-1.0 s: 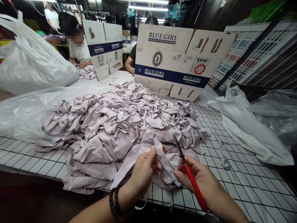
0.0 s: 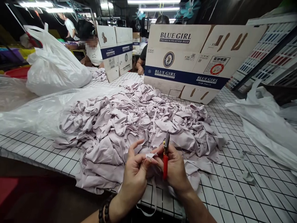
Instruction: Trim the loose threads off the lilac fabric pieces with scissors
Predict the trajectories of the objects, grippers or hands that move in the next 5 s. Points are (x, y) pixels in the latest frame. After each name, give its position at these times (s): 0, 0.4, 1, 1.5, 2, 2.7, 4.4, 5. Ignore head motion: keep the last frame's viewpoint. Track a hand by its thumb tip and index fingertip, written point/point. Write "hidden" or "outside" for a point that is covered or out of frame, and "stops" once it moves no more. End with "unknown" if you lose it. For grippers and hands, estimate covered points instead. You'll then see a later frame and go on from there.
red and yellow handled scissors: (166, 155) (169, 155) (176, 168) (175, 169) (175, 170) (183, 163) (187, 145) (176, 145)
lilac fabric piece with straps: (155, 166) (156, 162) (161, 167) (160, 168) (160, 169) (161, 163) hidden hidden
thin lilac fabric strip: hidden hidden hidden hidden hidden hidden (159, 109) (157, 145)
left hand: (153, 156)/(156, 164) (152, 151)/(158, 158) (158, 156)/(159, 168) (157, 157)/(157, 169) (158, 156)/(158, 170) (158, 152)/(159, 164) (161, 116)/(154, 121) (157, 146)/(159, 151)
right hand: (151, 158)/(158, 154) (155, 156)/(162, 158) (170, 174)/(177, 170) (168, 173)/(177, 172) (167, 171)/(181, 176) (164, 171)/(169, 161) (177, 142)/(171, 151) (161, 148)/(166, 147)

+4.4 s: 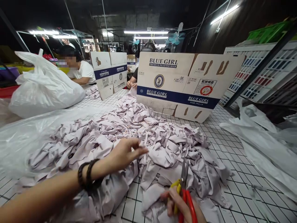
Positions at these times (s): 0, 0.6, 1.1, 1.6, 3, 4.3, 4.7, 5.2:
red and yellow handled scissors: (182, 188) (166, 195) outside (244, 206) outside outside outside outside
thin lilac fabric strip: (143, 147) (141, 199) (242, 208) (222, 192) outside stops
lilac fabric piece with straps: hidden hidden (164, 163) (163, 157) (150, 179) (151, 179) (150, 179) (149, 181)
left hand: (148, 150)/(141, 155) (141, 199)/(144, 206) (161, 160)/(160, 166) (159, 141)/(157, 145) (151, 210)/outside (153, 217)/outside (154, 216)/outside (155, 219)/outside
right hand: (169, 186)/(164, 196) (148, 201)/(155, 195) (262, 222)/(272, 222) (220, 202)/(226, 201) outside outside outside outside

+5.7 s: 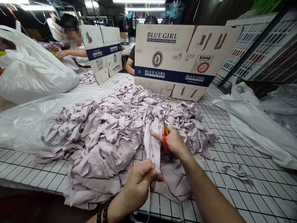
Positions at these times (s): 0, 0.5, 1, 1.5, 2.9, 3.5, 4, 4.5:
red and yellow handled scissors: (165, 136) (189, 147) (172, 138) (176, 182) (175, 170) (168, 174) (169, 176) (169, 176)
lilac fabric piece with straps: (154, 142) (151, 147) (151, 150) (151, 146) (149, 150) stops
left hand: (160, 168)/(162, 184) (135, 163)/(137, 172) (170, 163)/(180, 170) (153, 159)/(158, 161) (146, 161)/(154, 170) (147, 165)/(151, 179) (148, 165)/(152, 178) (148, 166)/(155, 176)
right hand: (154, 134)/(164, 135) (178, 147)/(180, 145) (170, 141)/(169, 139) (162, 174)/(166, 170) (163, 181)/(171, 174) (160, 182)/(171, 177) (162, 180)/(173, 181) (162, 179)/(179, 183)

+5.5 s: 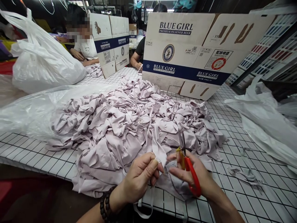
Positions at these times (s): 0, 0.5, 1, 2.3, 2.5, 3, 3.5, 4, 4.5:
red and yellow handled scissors: (186, 162) (198, 155) (194, 138) (214, 134) (192, 136) (177, 163) (184, 154) (178, 145) (188, 157)
lilac fabric piece with straps: (158, 150) (155, 170) (128, 43) hidden hidden hidden hidden hidden hidden
lilac fabric piece with straps: hidden hidden hidden (183, 118) (179, 124) (170, 130) (168, 128) (169, 126) (172, 126)
left hand: (158, 160)/(162, 173) (161, 189)/(169, 175) (143, 38)/(137, 53) (185, 105)/(184, 107) (180, 126)/(177, 127) (167, 150)/(167, 159) (167, 146)/(163, 151) (164, 140)/(168, 147) (170, 141)/(169, 150)
right hand: (167, 169)/(173, 163) (179, 161)/(182, 164) (180, 137)/(183, 142) (197, 128)/(202, 134) (176, 132)/(184, 133) (162, 161)/(169, 161) (173, 150)/(174, 138) (166, 140)/(173, 142) (178, 160)/(185, 157)

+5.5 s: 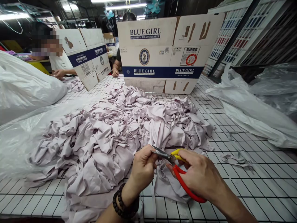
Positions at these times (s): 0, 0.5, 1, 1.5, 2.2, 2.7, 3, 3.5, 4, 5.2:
red and yellow handled scissors: (175, 164) (176, 163) (177, 164) (184, 164) (194, 164) (171, 161) (184, 167) (187, 179) (167, 168) (172, 179)
lilac fabric piece with straps: (158, 131) (158, 132) (158, 132) (152, 135) (151, 158) (144, 164) (145, 170) (144, 170) (141, 167) (139, 164)
left hand: (158, 151)/(160, 162) (158, 152)/(160, 162) (159, 151)/(161, 161) (149, 152)/(154, 161) (117, 166)/(122, 172) (126, 198)/(126, 183) (174, 190)/(184, 198) (155, 182)/(159, 180) (148, 178)/(154, 184) (151, 174)/(155, 184)
right hand: (170, 163)/(175, 163) (169, 162)/(176, 165) (171, 161)/(183, 167) unknown

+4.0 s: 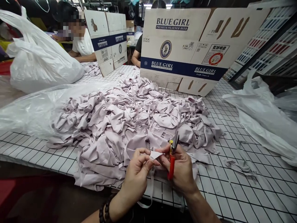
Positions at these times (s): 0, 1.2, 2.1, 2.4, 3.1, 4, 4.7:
red and yellow handled scissors: (173, 155) (174, 166) (177, 168) (177, 170) (177, 172) (178, 172) (194, 158)
lilac fabric piece with straps: (148, 150) (147, 147) (148, 146) (148, 146) (148, 146) (148, 146) (160, 159)
left hand: (155, 158)/(158, 166) (157, 157)/(159, 166) (160, 158)/(162, 167) (161, 159)/(163, 168) (160, 160)/(162, 170) (160, 160)/(166, 171) (151, 170)/(154, 148)
right hand: (156, 155)/(163, 152) (171, 167)/(177, 167) (175, 169)/(183, 172) (175, 170)/(186, 175) (173, 171)/(186, 178) (175, 171)/(188, 180) (171, 169)/(175, 171)

